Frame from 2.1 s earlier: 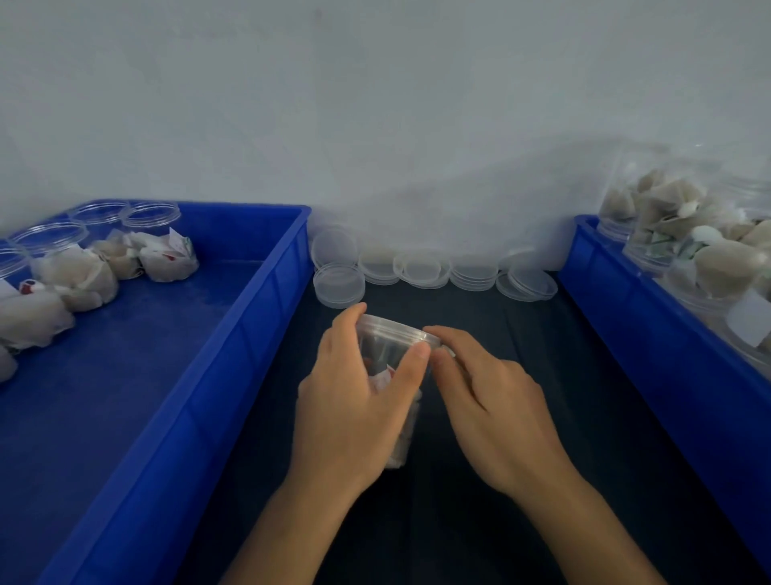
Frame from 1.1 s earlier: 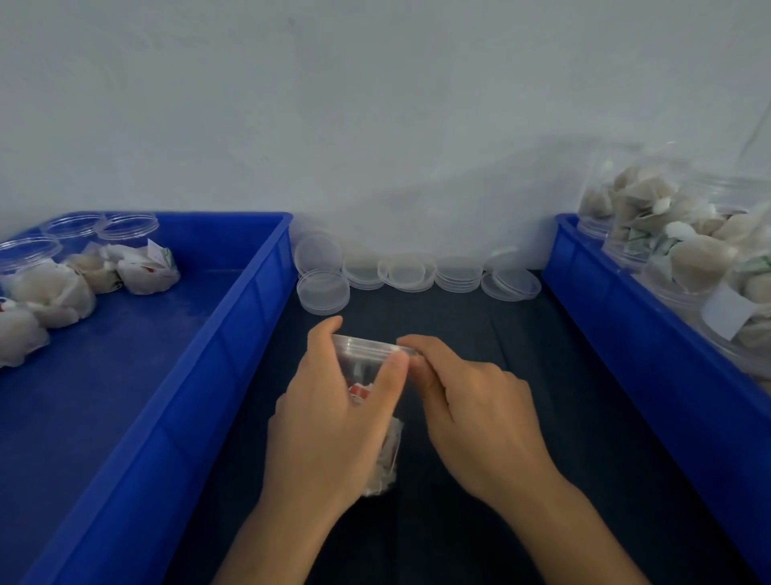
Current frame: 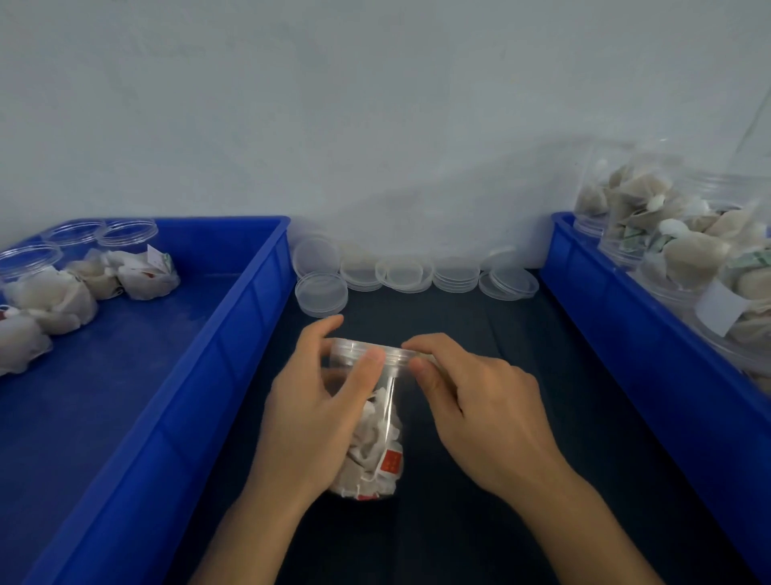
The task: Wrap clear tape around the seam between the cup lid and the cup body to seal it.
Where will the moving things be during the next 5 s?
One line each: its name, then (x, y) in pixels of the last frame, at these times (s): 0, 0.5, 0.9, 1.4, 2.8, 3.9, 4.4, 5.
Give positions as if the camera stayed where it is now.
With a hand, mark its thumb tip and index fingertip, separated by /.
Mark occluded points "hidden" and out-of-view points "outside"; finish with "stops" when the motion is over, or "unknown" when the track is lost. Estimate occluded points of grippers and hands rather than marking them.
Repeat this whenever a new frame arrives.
roll of clear tape: (429, 361) (427, 357) (432, 371) (423, 364) (417, 385) hidden hidden hidden
left hand: (372, 359)/(349, 312) (366, 353)/(367, 353) (363, 354)/(365, 364) (382, 363)/(363, 341) (391, 362)/(360, 347) (377, 363)/(368, 338) (406, 361)/(368, 342) (412, 380)/(366, 347)
right hand: (417, 357)/(404, 351) (420, 358)/(403, 336) (409, 365)/(391, 350) (424, 368)/(392, 344) (415, 366)/(441, 409) (417, 367)/(437, 412) (410, 367)/(435, 407) (415, 374)/(444, 417)

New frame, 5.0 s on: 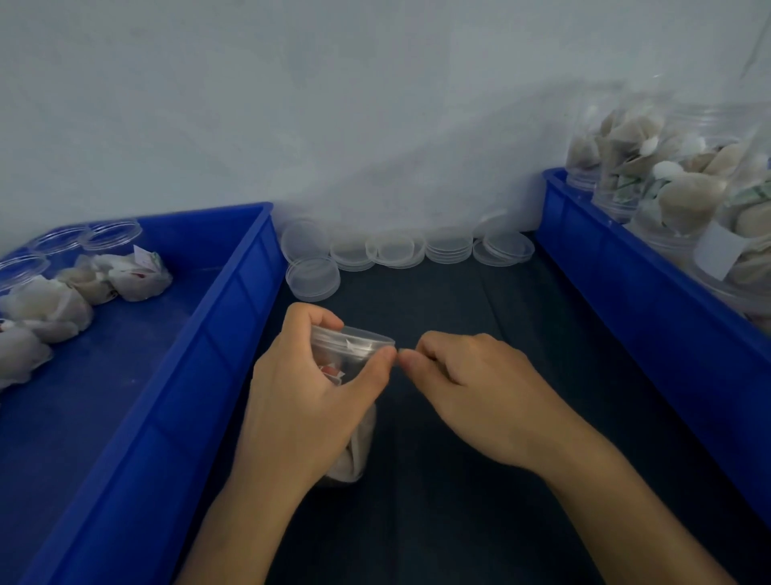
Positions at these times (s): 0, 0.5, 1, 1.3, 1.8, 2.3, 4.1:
clear lidded cup of tea bags: (349, 404) (352, 402) (282, 381) (353, 411) (370, 415) (389, 410) outside
roll of clear tape: hidden (436, 365) (503, 309) (432, 375) (443, 387) stops
left hand: (396, 355)/(348, 326) (394, 351)/(348, 325) (274, 317)/(341, 322) (352, 335)/(369, 347) (353, 330)/(363, 344) (343, 338)/(365, 350) (735, 332)/(670, 194)
right hand: (400, 349)/(436, 389) (401, 350)/(433, 382) (522, 277)/(549, 319) (407, 381)/(449, 402) (414, 328)/(386, 310) (414, 331)/(377, 321) unknown

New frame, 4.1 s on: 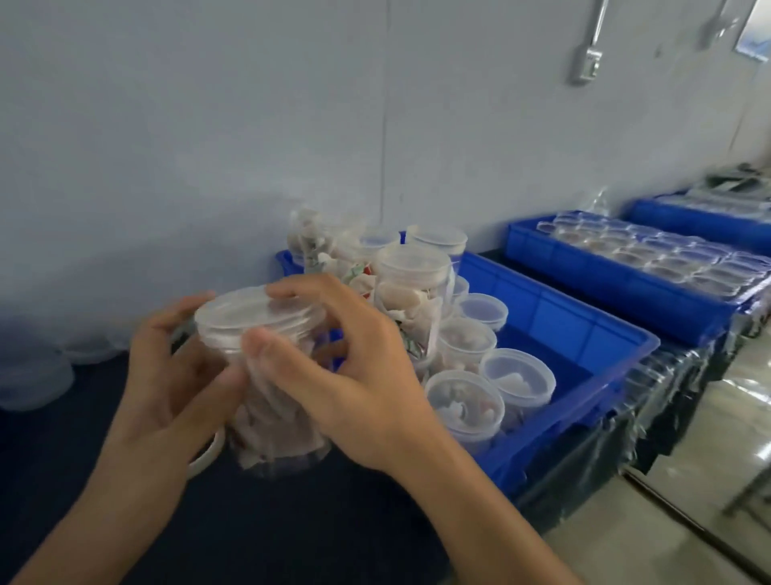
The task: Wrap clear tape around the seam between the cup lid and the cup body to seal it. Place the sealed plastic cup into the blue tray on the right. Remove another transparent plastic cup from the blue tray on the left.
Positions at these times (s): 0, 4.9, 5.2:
left hand: (250, 360)/(222, 298) outside (53, 442)/outside
right hand: (255, 329)/(268, 289) (99, 436)/(76, 395) (94, 377)/(66, 356)

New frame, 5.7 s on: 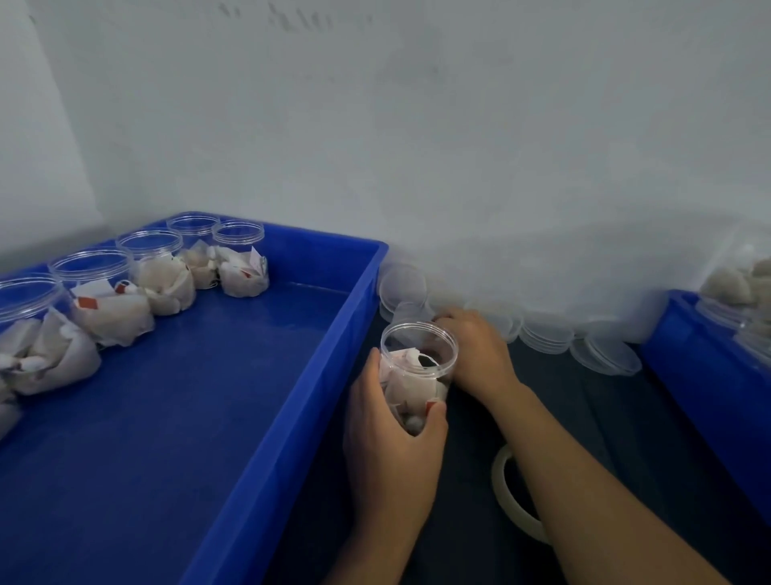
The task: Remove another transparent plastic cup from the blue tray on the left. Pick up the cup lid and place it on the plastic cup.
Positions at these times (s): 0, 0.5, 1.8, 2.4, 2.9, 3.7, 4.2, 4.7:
clear plastic cup of tea bags: (416, 376) (424, 380) (480, 409) (483, 417) (495, 429) (513, 452) (485, 427) (488, 424)
translucent round cup lid: (416, 316) hidden (505, 352) (515, 375) (529, 389) (544, 406) (516, 397) (506, 386)
left hand: (442, 407)/(378, 345) (461, 417)/(392, 345) (499, 447)/(446, 347) (504, 454)/(457, 345) (507, 459)/(474, 360) (531, 462)/(501, 377) (517, 464)/(465, 358) (523, 465)/(464, 359)
right hand: (432, 345)/(429, 344) (453, 357)/(460, 360) (519, 344)/(491, 330) (481, 358)/(459, 329) (516, 398)/(477, 352) (509, 373)/(479, 368) (487, 403)/(463, 338) (479, 393)/(469, 334)

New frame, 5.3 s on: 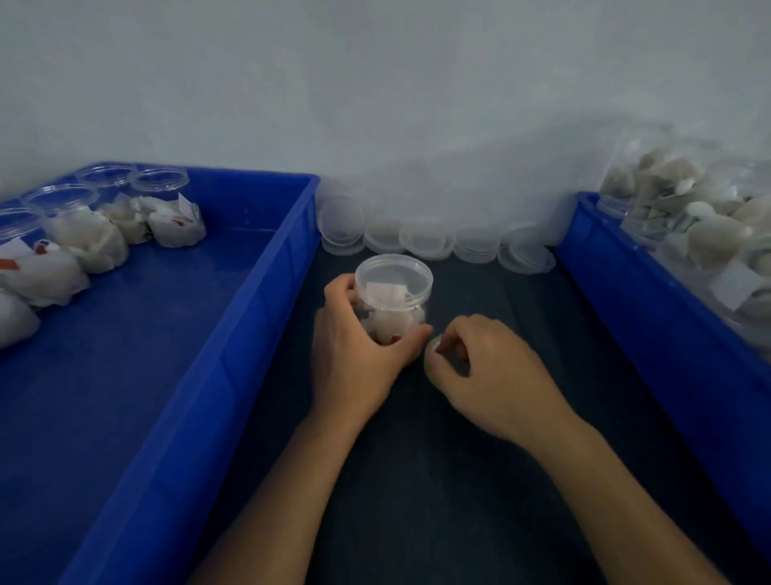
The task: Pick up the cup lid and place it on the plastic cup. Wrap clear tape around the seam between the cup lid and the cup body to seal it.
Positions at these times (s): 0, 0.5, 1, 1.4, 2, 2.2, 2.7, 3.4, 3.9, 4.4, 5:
roll of clear tape: (441, 358) (490, 302) (465, 298) (469, 297) (470, 298) (472, 298) (471, 300) (468, 322) (458, 344) (458, 342) (469, 341)
clear plastic cup of tea bags: (393, 308) (398, 308) (398, 308) (398, 308) (398, 308) (398, 308) (398, 308) (398, 308) (398, 308) (394, 316) (410, 334)
translucent round cup lid: (393, 277) (396, 279) (396, 279) (396, 279) (396, 279) (396, 279) (396, 279) (396, 279) (396, 279) (392, 279) (413, 295)
left hand: (435, 334)/(362, 278) (421, 311)/(411, 289) (437, 316)/(429, 289) (435, 323)/(433, 307) (432, 319)/(430, 314) (431, 318)/(431, 317) (435, 320)/(432, 312) (428, 322)/(427, 323) (407, 325)/(406, 331) (419, 329)/(376, 265) (433, 334)/(396, 250)
right hand: (425, 356)/(445, 356) (469, 319)/(474, 319) (455, 326)/(450, 329) (454, 326)/(451, 324) (451, 334)/(446, 324) (452, 333)/(449, 323) (451, 331)/(447, 321) (456, 324)/(468, 287) (446, 331)/(437, 330) (450, 326)/(444, 334) (455, 321)/(450, 326)

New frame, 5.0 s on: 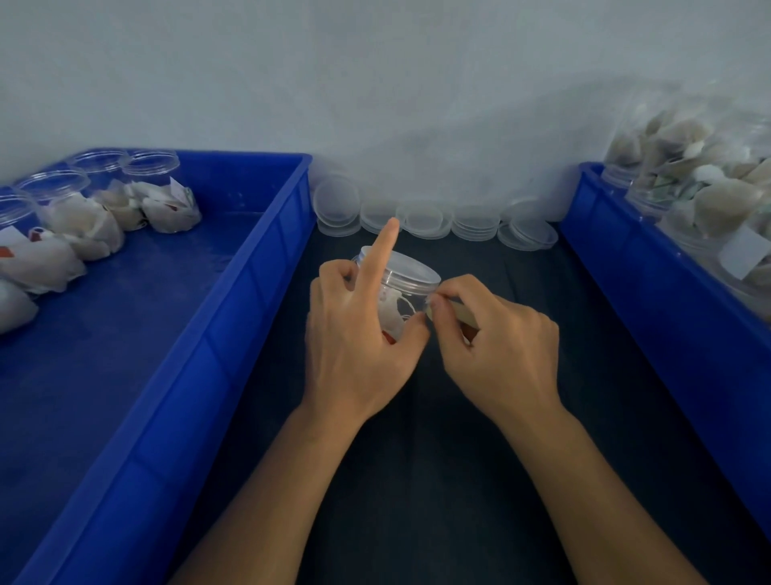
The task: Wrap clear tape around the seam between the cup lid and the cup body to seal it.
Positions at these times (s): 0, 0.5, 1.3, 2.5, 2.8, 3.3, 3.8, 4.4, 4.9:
roll of clear tape: (458, 315) (463, 315) (451, 319) (450, 315) (450, 314) (452, 298) (459, 300) (460, 300) (453, 302)
clear plastic cup of tea bags: (395, 308) (395, 309) (403, 315) (405, 338) (405, 335) (395, 335) (397, 340) (403, 342) (395, 332)
translucent round cup lid: (400, 269) (402, 272) (415, 276) (414, 284) (413, 280) (399, 281) (405, 284) (412, 285) (401, 280)
left hand: (423, 309)/(382, 223) (438, 299)/(396, 231) (444, 302)/(409, 256) (418, 291)/(403, 269) (416, 287)/(393, 232) (403, 278)/(379, 239) (394, 274)/(398, 257) (390, 272)/(386, 244) (412, 279)/(372, 242)
right hand: (444, 295)/(440, 301) (448, 296)/(446, 303) (465, 306)/(467, 284) (456, 302)/(447, 275) (458, 304)/(436, 273) (454, 299)/(428, 275) (459, 299)/(437, 281) (454, 301)/(430, 280) (450, 302)/(425, 276)

